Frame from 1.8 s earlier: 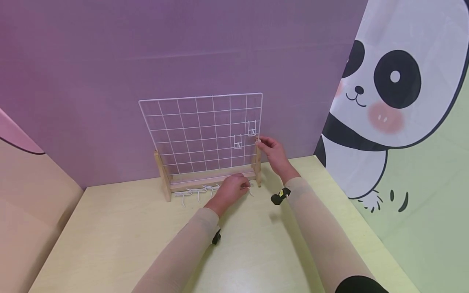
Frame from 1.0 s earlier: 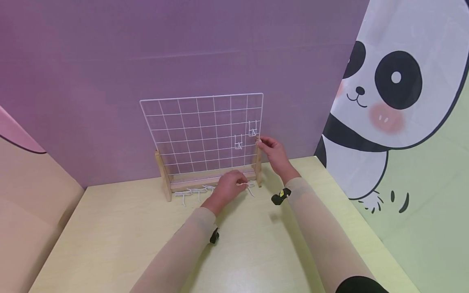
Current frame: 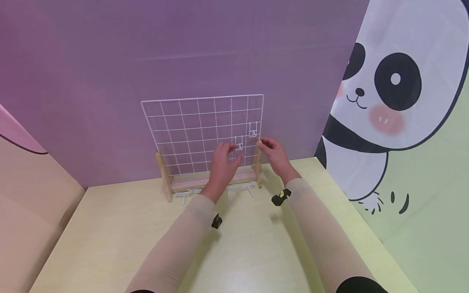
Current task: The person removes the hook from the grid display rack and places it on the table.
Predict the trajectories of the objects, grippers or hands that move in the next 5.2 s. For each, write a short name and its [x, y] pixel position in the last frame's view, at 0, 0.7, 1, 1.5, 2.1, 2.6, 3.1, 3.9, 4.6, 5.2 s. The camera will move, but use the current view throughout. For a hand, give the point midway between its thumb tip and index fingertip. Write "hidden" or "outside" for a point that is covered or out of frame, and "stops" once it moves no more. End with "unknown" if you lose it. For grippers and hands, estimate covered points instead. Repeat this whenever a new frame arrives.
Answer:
small white wire hook: [240, 145] [239, 144] [238, 144] [238, 142] [238, 141] [230, 145] [220, 153] [206, 165] [198, 177] [191, 185]
left hand: [234, 151] [237, 150] [236, 150] [235, 147] [233, 145] [225, 150] [214, 158] [198, 170] [189, 181] [182, 188]

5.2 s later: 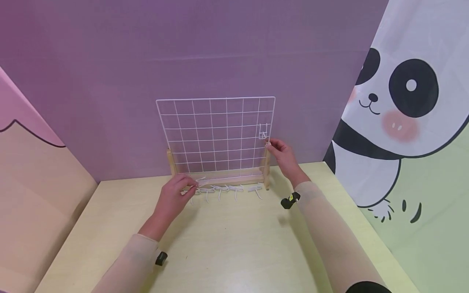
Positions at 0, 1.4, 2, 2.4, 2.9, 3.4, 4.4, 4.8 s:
small white wire hook: [200, 183] [197, 196] [197, 199] [198, 199] [198, 200] [198, 202] [196, 205] [195, 207]
left hand: [191, 186] [187, 195] [187, 198] [188, 199] [189, 202] stops

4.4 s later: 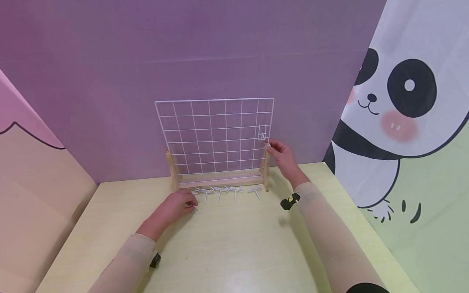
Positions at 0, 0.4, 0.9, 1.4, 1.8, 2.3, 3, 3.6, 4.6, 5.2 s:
left hand: [190, 205] [190, 205] [191, 204] [198, 196] [214, 183] [237, 159] [255, 142] [259, 140] [255, 134] [252, 133]

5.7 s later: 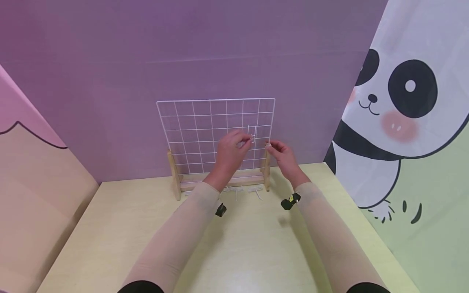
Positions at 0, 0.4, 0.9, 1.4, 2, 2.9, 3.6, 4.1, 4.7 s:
small white wire hook: [251, 135] [244, 141] [235, 149] [230, 160] [223, 168] [217, 181] [216, 188] [217, 192] [219, 195]
left hand: [245, 140] [237, 145] [227, 154] [223, 163] [214, 171] [210, 181] [207, 186] [207, 191] [209, 194]

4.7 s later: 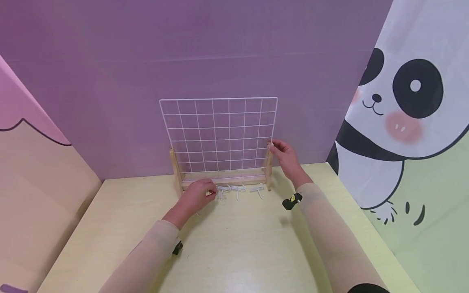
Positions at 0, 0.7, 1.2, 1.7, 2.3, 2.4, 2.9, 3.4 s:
left hand: [210, 193] [212, 195] [213, 197] [214, 199] stops

